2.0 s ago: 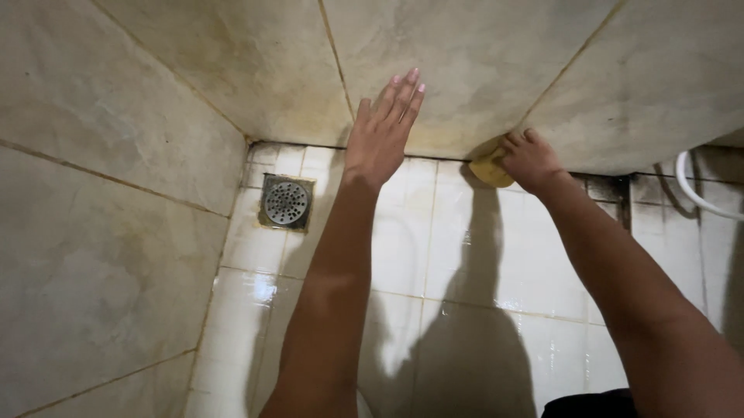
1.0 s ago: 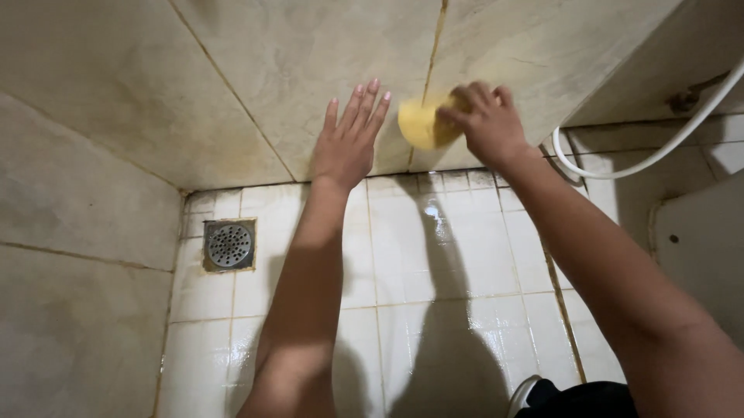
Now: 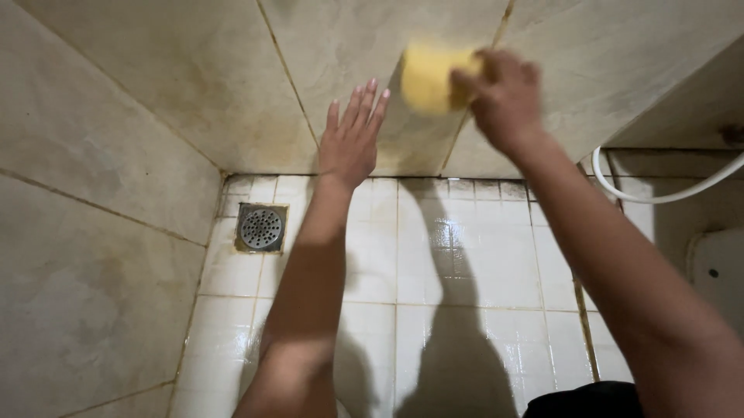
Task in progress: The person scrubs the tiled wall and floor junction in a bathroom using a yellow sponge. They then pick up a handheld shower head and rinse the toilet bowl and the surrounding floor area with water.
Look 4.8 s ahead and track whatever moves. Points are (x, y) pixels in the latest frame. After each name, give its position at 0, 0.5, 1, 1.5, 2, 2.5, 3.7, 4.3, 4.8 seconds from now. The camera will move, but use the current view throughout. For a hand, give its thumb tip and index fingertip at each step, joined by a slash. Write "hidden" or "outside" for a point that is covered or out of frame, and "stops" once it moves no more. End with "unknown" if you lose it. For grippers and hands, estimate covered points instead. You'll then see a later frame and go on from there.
yellow sponge: (442, 78) (426, 95) (423, 98) (427, 69) (424, 75) (425, 80) (418, 71) (432, 63) (436, 54)
left hand: (364, 135)/(383, 91) (354, 140)/(373, 90) (366, 145)/(386, 101) (377, 129)/(393, 81) (378, 131)/(388, 84) (376, 132)/(392, 87) (377, 136)/(380, 87) (402, 114)/(420, 58) (406, 98)/(415, 46)
right hand: (473, 88)/(458, 80) (453, 99)/(436, 95) (455, 111)/(434, 96) (459, 80)/(437, 65) (450, 88)/(428, 74) (453, 95)/(429, 80) (454, 96)/(429, 75) (471, 93)/(441, 67) (472, 82)/(447, 57)

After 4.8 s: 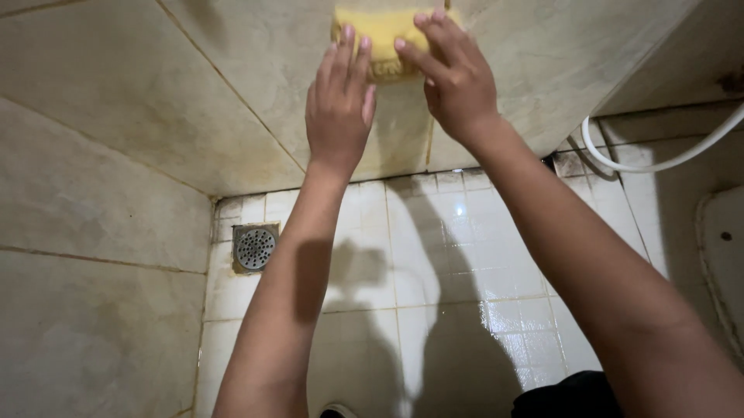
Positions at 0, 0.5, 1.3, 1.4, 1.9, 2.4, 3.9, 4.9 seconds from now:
yellow sponge: (389, 42) (407, 14) outside outside outside hidden hidden hidden
left hand: (371, 89)/(366, 37) (390, 73)/(382, 10) outside outside outside unknown
right hand: (431, 64)/(398, 42) (452, 36)/(418, 11) outside outside unknown

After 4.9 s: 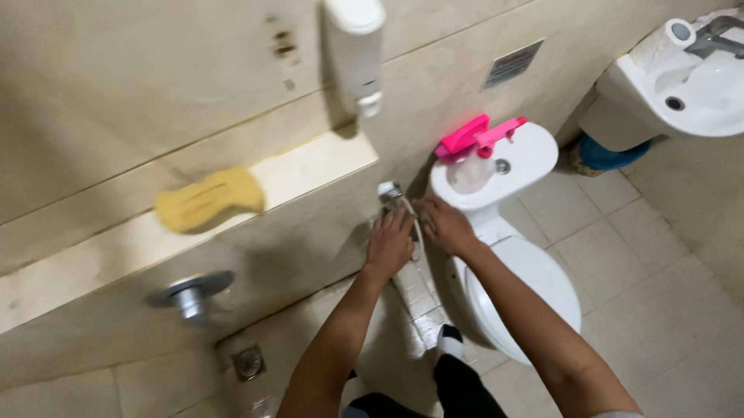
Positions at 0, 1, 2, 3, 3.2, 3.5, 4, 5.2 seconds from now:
white handheld sprayer with hose: (391, 194) (416, 215) (484, 262) (593, 298) (642, 253) (632, 248) (568, 283) (606, 178)
left hand: (407, 239)/(412, 215) (409, 201)/(406, 189) (478, 269)/(480, 247) (608, 317)/(579, 310) (666, 269)/(642, 264) (633, 262)/(616, 252) (578, 298)/(551, 287) (619, 197)/(597, 185)
right hand: (423, 225)/(414, 200) (477, 243)/(462, 226) (486, 271)/(477, 248) (605, 318)/(592, 294) (655, 274)/(640, 245) (655, 269)/(633, 246) (597, 307)/(576, 278) (646, 193)/(637, 169)

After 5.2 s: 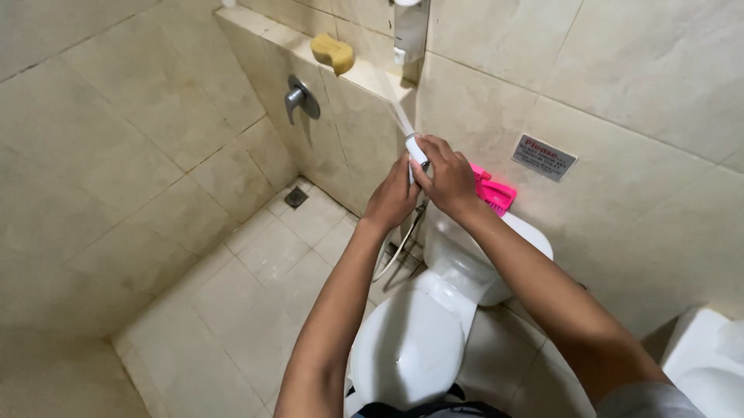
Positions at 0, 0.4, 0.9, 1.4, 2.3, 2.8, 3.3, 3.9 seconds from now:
white handheld sprayer with hose: (416, 151) (435, 166) (450, 136) (405, 176) (391, 185) (391, 185) (410, 185) (455, 166)
left hand: (417, 179)/(408, 149) (435, 188)/(429, 164) (448, 164)/(443, 132) (411, 198)/(401, 170) (396, 208)/(384, 182) (397, 206)/(384, 181) (415, 207)/(406, 181) (454, 190)/(445, 168)
right hand: (412, 165)/(417, 139) (431, 175)/(436, 150) (448, 150)/(453, 122) (403, 187)/(404, 165) (389, 195)/(390, 174) (390, 195)/(389, 174) (408, 196)/(409, 175) (452, 174)/(457, 153)

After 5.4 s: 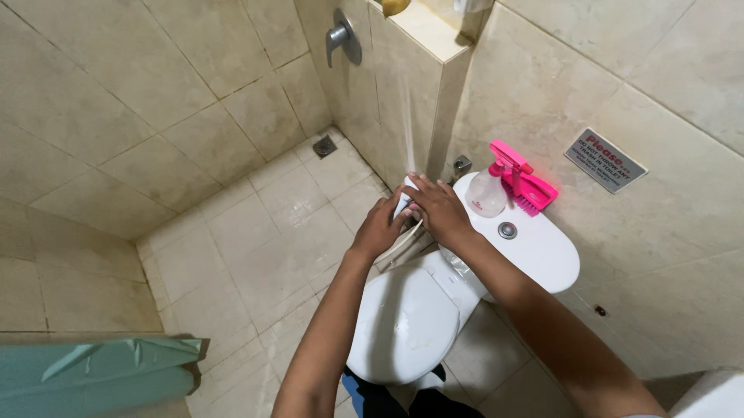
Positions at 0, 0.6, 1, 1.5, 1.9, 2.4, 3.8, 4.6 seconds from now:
white handheld sprayer with hose: (407, 193) (408, 197) (422, 199) (406, 217) (388, 210) (383, 196) (349, 148) (351, 124)
left hand: (411, 211)/(404, 184) (410, 214)/(403, 188) (425, 217)/(419, 192) (410, 234)/(401, 212) (394, 227)/(381, 204) (390, 216)/(377, 191) (360, 174)/(340, 148) (363, 157)/(342, 125)
right hand: (413, 205)/(405, 187) (412, 210)/(404, 192) (427, 214)/(421, 194) (412, 228)/(404, 211) (395, 222)/(385, 205) (394, 210)/(379, 191) (364, 172)/(341, 151) (364, 152)/(344, 131)

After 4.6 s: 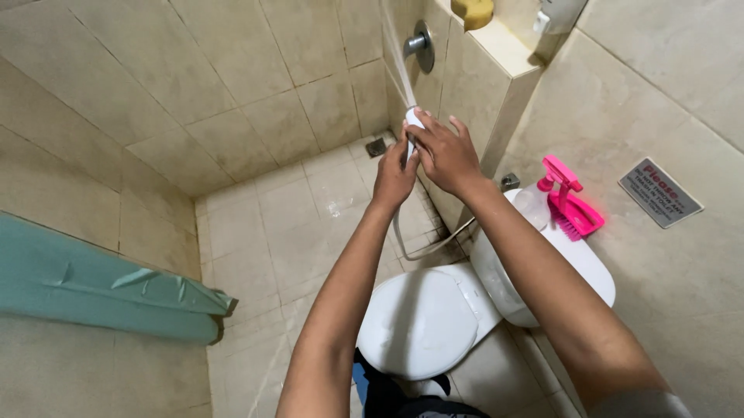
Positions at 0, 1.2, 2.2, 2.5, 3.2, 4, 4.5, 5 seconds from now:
white handheld sprayer with hose: (414, 122) (401, 114) (424, 170) (391, 174) (358, 253) (348, 301) (357, 291) (362, 343)
left hand: (419, 155)/(405, 122) (412, 151)/(405, 124) (433, 199)/(420, 169) (403, 207)/(387, 175) (383, 274)/(357, 255) (375, 319)/(363, 302) (383, 337)/(366, 320) (355, 365)/(354, 340)
right hand: (421, 149)/(407, 126) (403, 142)/(394, 118) (425, 195)/(419, 168) (396, 200)/(384, 172) (374, 276)/(350, 259) (364, 330)/(348, 302) (365, 318)/(360, 296) (362, 365)/(352, 338)

